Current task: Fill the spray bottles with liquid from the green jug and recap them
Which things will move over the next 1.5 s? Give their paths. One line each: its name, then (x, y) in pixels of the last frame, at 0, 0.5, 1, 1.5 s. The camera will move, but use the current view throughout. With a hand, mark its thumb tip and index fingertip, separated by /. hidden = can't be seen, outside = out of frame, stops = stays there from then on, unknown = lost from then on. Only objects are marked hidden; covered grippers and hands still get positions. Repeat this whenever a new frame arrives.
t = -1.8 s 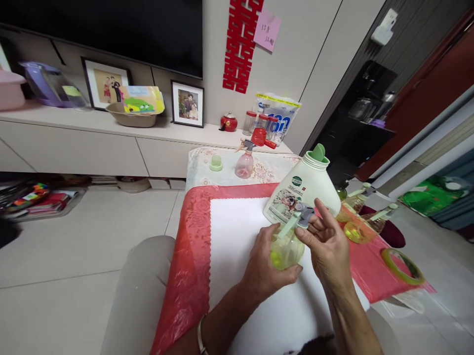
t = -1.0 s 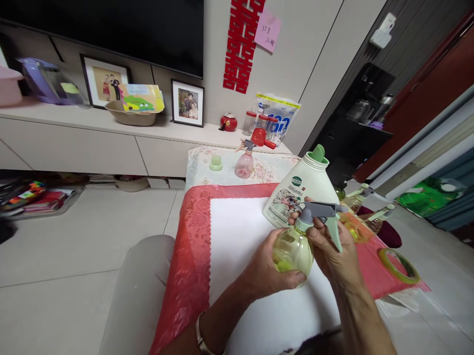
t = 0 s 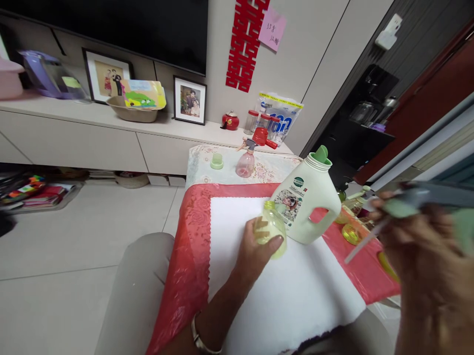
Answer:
yellow translucent spray bottle body: (270, 233) (250, 219) stops
gray and green spray head with tube: (430, 199) (266, 253) stops
left hand: (282, 238)/(266, 221) (261, 227)/(237, 206) (261, 228)/(243, 208) (260, 231)/(242, 210)
right hand: (372, 217)/(373, 199) (274, 259)/(261, 242) (321, 218)/(327, 207) (332, 209)/(335, 206)

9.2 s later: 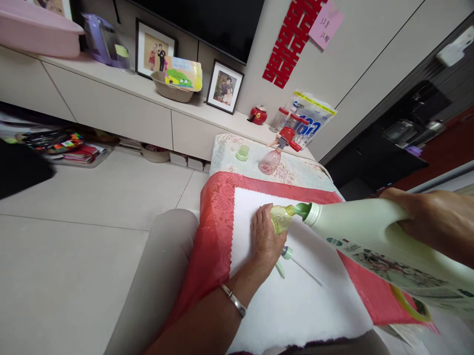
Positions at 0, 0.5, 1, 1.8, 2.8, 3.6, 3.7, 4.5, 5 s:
yellow translucent spray bottle body: (278, 219) (279, 219) (277, 218) (274, 216) (273, 216) (301, 252) (302, 252) (298, 246) (297, 246)
gray and green spray head with tube: (283, 254) (283, 254) (283, 254) (283, 254) (280, 252) (465, 266) (459, 264) (339, 234) (333, 233)
pale green detergent jug: hidden hidden (378, 245) (343, 198) stops
left hand: (280, 231)/(273, 205) (280, 232)/(274, 205) (280, 231)/(271, 205) (279, 228)/(268, 202) (279, 228)/(266, 201) (306, 275)/(300, 233) (305, 275)/(300, 234) (304, 267)/(297, 228) (304, 267)/(295, 228)

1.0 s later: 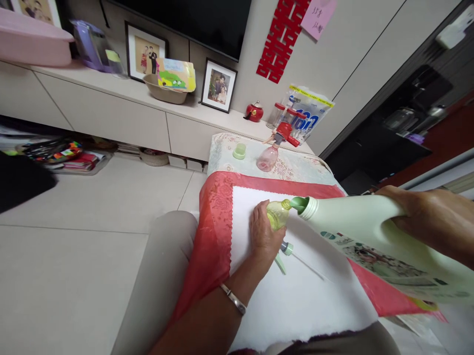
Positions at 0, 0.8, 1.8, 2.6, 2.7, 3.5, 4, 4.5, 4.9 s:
yellow translucent spray bottle body: (276, 215) (273, 213) (272, 213) (301, 248) (302, 248) (299, 242) stops
gray and green spray head with tube: (283, 250) (283, 250) (280, 248) (467, 255) (461, 253) (338, 228) (332, 227) (322, 225) (322, 217)
pale green detergent jug: (378, 237) (342, 191) stops
left hand: (280, 227)/(270, 202) (278, 224)/(266, 200) (278, 224)/(265, 199) (307, 271)/(300, 229) (306, 271)/(300, 229) (305, 263)/(296, 224) stops
right hand: (400, 225)/(386, 212) (356, 201)/(361, 201) (289, 254)/(286, 252) (432, 246)/(446, 243) (425, 245)/(441, 239) (321, 233)/(320, 217) (317, 234)/(316, 219) (317, 234)/(311, 221) (319, 233)/(312, 220)

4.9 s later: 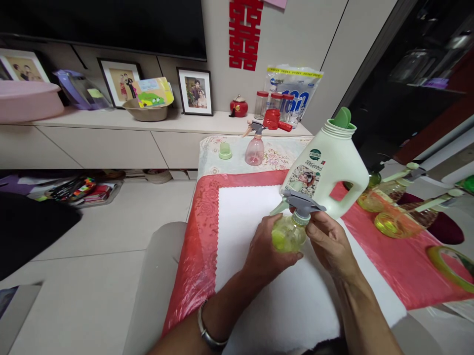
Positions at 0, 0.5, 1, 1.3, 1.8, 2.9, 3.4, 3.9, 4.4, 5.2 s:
yellow translucent spray bottle body: (288, 236) (291, 237) (291, 237) (289, 237) (290, 237) (289, 235) (296, 246) (303, 254) stops
gray and green spray head with tube: (301, 205) (304, 203) (310, 204) (307, 205) (302, 203) (299, 200) (311, 201) (334, 220) stops
left hand: (300, 257)/(283, 216) (302, 262)/(286, 220) (304, 261)/(287, 220) (298, 258)/(282, 214) (301, 253)/(290, 211) (296, 247)/(285, 208) (307, 263)/(290, 208) (307, 279)/(305, 218) (311, 287)/(302, 217) (314, 288)/(301, 234)
right hand: (305, 224)/(298, 210) (311, 224)/(302, 207) (310, 223)/(305, 204) (302, 224)/(303, 205) (305, 219)/(300, 209) (298, 220)/(293, 205) (344, 208)/(325, 204) (318, 229)/(320, 214) (320, 233)/(318, 218) (321, 233)/(320, 218)

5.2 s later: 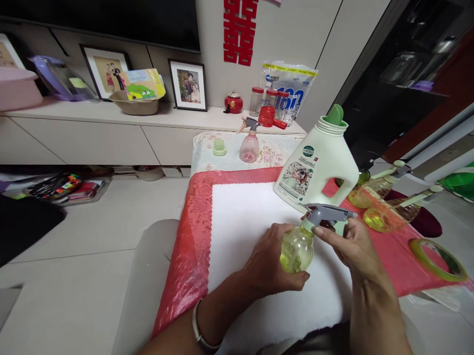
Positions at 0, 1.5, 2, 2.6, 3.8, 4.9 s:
yellow translucent spray bottle body: (296, 249) (296, 250) (294, 250) (293, 247) (288, 241) (297, 254)
gray and green spray head with tube: (325, 215) (330, 216) (315, 211) (304, 204) (301, 200) (316, 205)
left hand: (305, 281)/(294, 229) (306, 281)/(300, 216) (304, 275)/(297, 213) (305, 274)/(293, 210) (298, 262)/(284, 205) (310, 283)/(287, 217)
right hand: (313, 228)/(312, 214) (316, 227)/(312, 210) (312, 222)/(303, 211) (309, 222)/(303, 215) (300, 219)/(292, 206) (314, 224)/(303, 207)

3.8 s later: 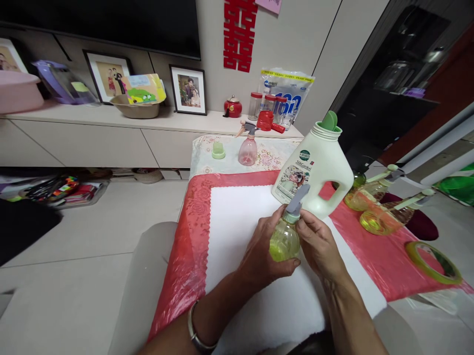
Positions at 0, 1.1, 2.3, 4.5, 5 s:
yellow translucent spray bottle body: (284, 243) (292, 255) (297, 265) (384, 253) (384, 253)
gray and green spray head with tube: (296, 202) (310, 207) (325, 219) (433, 244) (433, 244)
left hand: (295, 264)/(281, 208) (306, 285)/(284, 219) (308, 300)/(279, 211) (271, 237)/(272, 218) (266, 233)/(262, 217)
right hand: (297, 221)/(289, 209) (310, 226)/(299, 210) (311, 229)/(296, 203) (298, 211)/(299, 190) (250, 137)/(255, 138)

